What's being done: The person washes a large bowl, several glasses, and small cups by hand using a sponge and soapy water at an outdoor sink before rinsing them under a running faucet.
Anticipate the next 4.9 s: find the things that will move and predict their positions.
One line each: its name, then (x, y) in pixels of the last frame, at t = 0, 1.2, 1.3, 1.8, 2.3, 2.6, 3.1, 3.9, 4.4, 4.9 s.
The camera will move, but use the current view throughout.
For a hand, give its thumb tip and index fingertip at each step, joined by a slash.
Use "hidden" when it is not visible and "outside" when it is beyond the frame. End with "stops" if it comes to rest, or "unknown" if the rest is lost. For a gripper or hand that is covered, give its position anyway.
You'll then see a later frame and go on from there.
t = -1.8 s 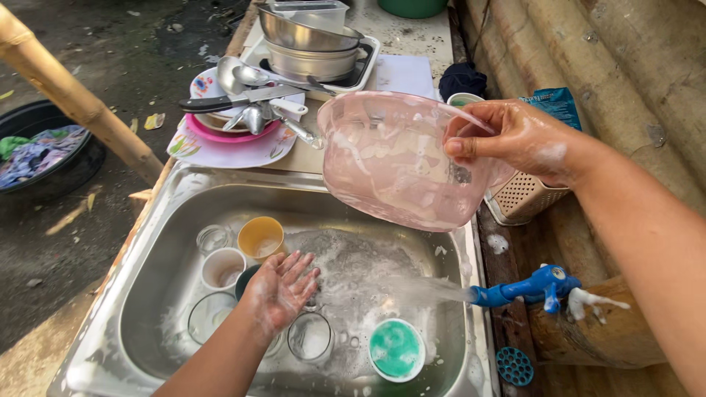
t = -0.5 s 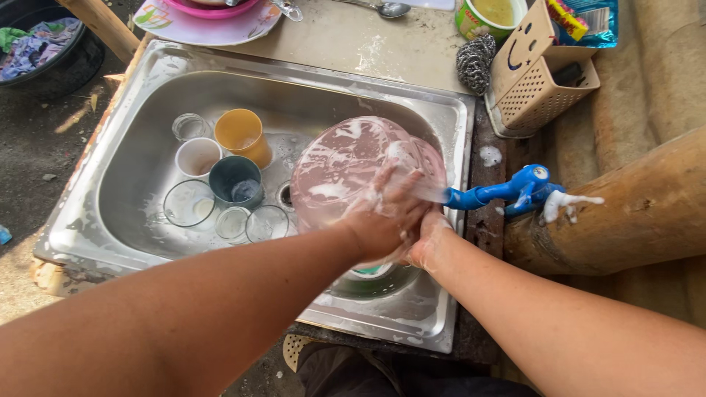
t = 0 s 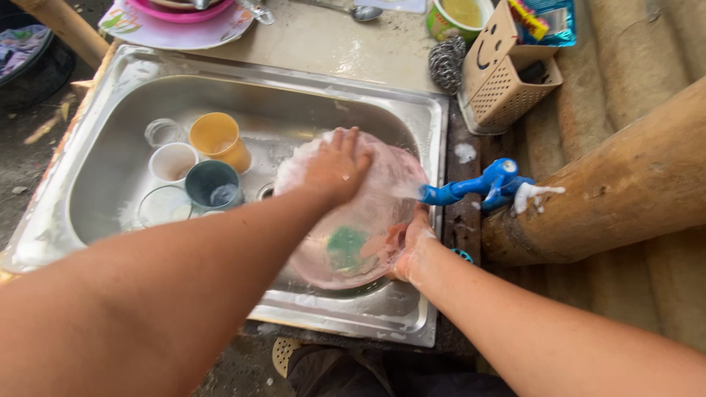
large translucent pink plastic bowl: (351, 210) (352, 213) (350, 213) (352, 214) (346, 209) (345, 207) (310, 150) (338, 155) (300, 151) (325, 156)
left hand: (369, 154)/(355, 128) (409, 195)/(411, 172) (409, 202)/(415, 177) (416, 204)/(415, 182) (332, 148)/(319, 137) (288, 157)/(288, 165) (252, 103)/(277, 128) (273, 208)/(253, 145) (261, 213)/(216, 154) (278, 209)/(230, 155)
right hand: (429, 195)/(401, 226) (433, 201)/(405, 228) (431, 198)/(404, 225) (430, 196)/(394, 214) (434, 197)/(407, 231) (420, 198)/(380, 209) (323, 122)/(308, 123) (330, 206)/(341, 191) (316, 225)/(321, 223) (373, 192)/(380, 180)

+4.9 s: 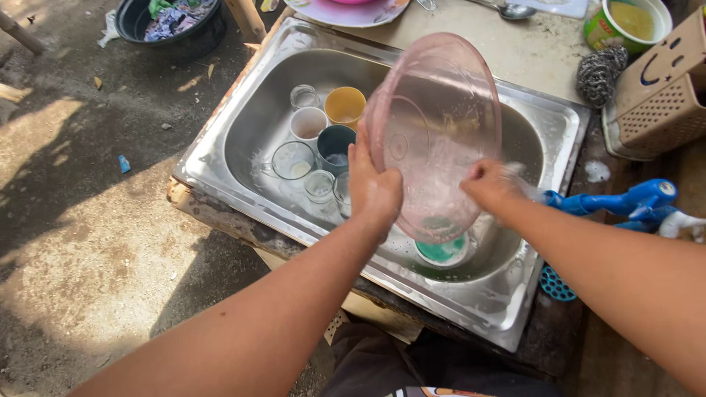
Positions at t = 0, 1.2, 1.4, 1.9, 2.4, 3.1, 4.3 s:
large translucent pink plastic bowl: (435, 138) (414, 162) (428, 174) (446, 168) (431, 181) (468, 86) (422, 130)
left hand: (389, 175)/(359, 121) (369, 96)/(370, 132) (387, 160)/(379, 159) (394, 183)/(392, 137) (376, 191)/(373, 144) (399, 178)/(398, 182) (355, 133)/(364, 84)
right hand: (470, 182)/(475, 174) (436, 195)/(435, 183) (416, 231)/(412, 210) (458, 163)/(444, 167) (410, 191)/(403, 195) (549, 48)/(564, 28) (477, 193)/(471, 206)

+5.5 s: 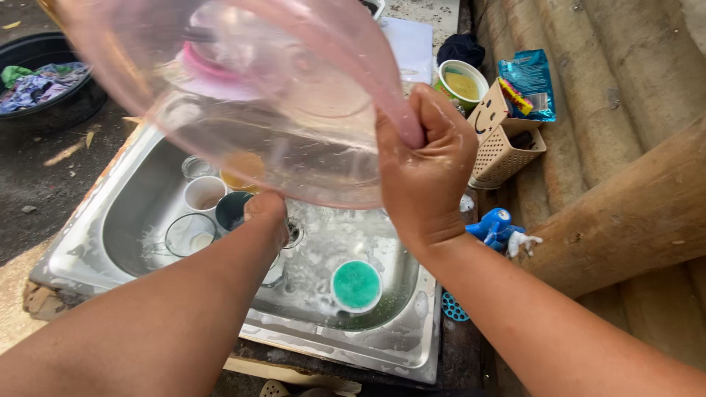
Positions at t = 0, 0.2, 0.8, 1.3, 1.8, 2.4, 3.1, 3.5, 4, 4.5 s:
large translucent pink plastic bowl: (248, 83) (357, 103) (394, 82) (395, 75) stops
tall clear drinking glass: (272, 269) (272, 269) (272, 269) (271, 252) (288, 252) (373, 229) (390, 225) (392, 220) (366, 228) (364, 236)
left hand: (276, 188)/(276, 201) (288, 199)/(294, 208) (268, 236)/(247, 216) (261, 265)/(256, 239) (270, 269)/(289, 232) (378, 214)/(376, 202) (388, 197)/(400, 204) (387, 210)/(366, 209) (328, 231)/(345, 236) (326, 221)/(336, 233)
right hand: (382, 110)/(410, 140) (434, 126)/(440, 128) (429, 94)/(417, 108) (388, 183)/(379, 189) (351, 262)/(357, 243) (356, 236)/(383, 226) (411, 226)/(374, 247) (405, 212)/(379, 240) (380, 216)/(382, 229) (384, 222)/(386, 232)

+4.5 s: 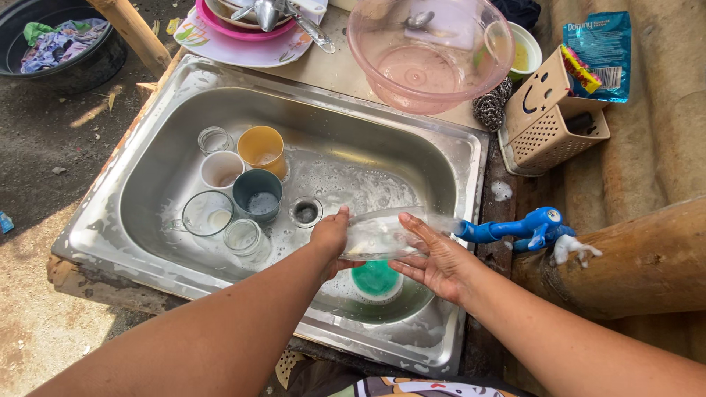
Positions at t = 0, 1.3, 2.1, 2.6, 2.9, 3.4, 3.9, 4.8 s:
tall clear drinking glass: (383, 235) (375, 233) (383, 229) (400, 238) (395, 246) (394, 223) (382, 200) (428, 49)
left hand: (343, 209)/(353, 221) (340, 221)/(342, 223) (337, 210)/(340, 220) (368, 194)/(370, 197) (388, 260)/(380, 218) (413, 239)/(393, 197) (365, 179)/(361, 180) (282, 253)/(256, 239)
right hand: (406, 217)/(407, 223) (396, 214)/(400, 217) (427, 212)/(401, 245) (440, 225)/(406, 259) (414, 226)/(411, 252) (437, 220)/(413, 244) (420, 192)/(404, 208) (417, 68)/(449, 15)

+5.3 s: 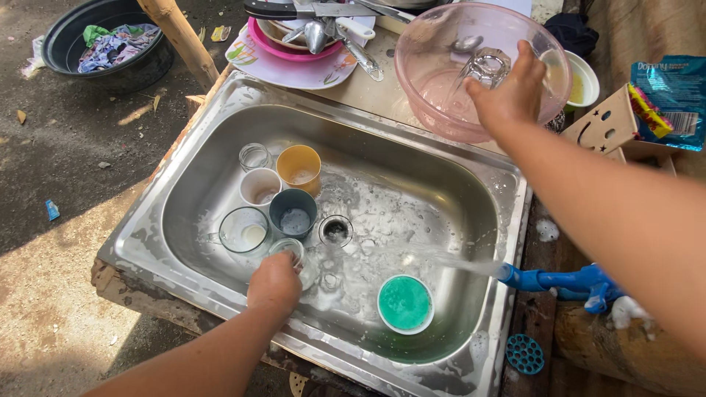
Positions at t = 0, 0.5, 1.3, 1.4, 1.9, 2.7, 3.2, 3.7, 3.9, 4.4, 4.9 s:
small clear glass jar: (289, 258) (420, 253) (442, 262) (450, 262) (429, 265) (432, 269) (417, 250) (425, 243) (416, 243) (421, 243) (411, 267)
left hand: (292, 271)/(296, 266) (391, 270)/(411, 261) (447, 221)/(446, 221) (467, 228)/(454, 221) (399, 228)/(397, 232) (424, 308)/(412, 256) (406, 283)/(403, 226) (411, 275)/(404, 217) (410, 274)/(401, 217) (411, 283)/(407, 223) (414, 302)/(392, 256)
right hand: (471, 86)/(523, 41) (412, 280)/(416, 250) (465, 278)/(458, 284) (469, 277)/(462, 283) (463, 272)/(440, 270) (448, 258)/(439, 263) (436, 254)/(417, 261) (444, 241)/(426, 254) (437, 239)/(425, 246) (426, 264)/(424, 259) (431, 272)/(437, 266)

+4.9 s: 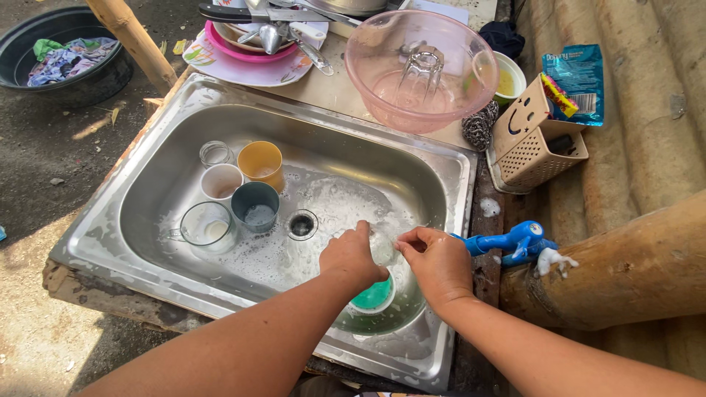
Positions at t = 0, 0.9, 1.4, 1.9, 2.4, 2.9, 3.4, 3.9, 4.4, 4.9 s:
small clear glass jar: (382, 247) (411, 240) (410, 234) (409, 257) (402, 252) (369, 201) (398, 173) (387, 211) (371, 251) (389, 235)
clear glass mug with handle: (207, 226) (207, 226) (207, 226) (207, 226) (207, 226) (207, 226) (230, 235) (331, 242) (329, 224) (327, 226)
left hand: (385, 277)/(364, 237) (403, 269)/(400, 218) (403, 199)/(422, 211) (453, 227)/(428, 244) (385, 234)/(398, 223) (298, 213)/(285, 202) (241, 256)/(244, 255) (323, 270)/(329, 270) (322, 249)/(326, 249) (353, 260)/(355, 234)
right hand: (398, 245)/(404, 241) (400, 230)/(410, 229) (429, 229)/(397, 247) (434, 223)/(421, 243) (438, 242)/(429, 246) (366, 198)/(377, 179) (390, 178)/(414, 146) (426, 163)/(442, 150) (384, 249)/(402, 249) (402, 243)/(411, 246)

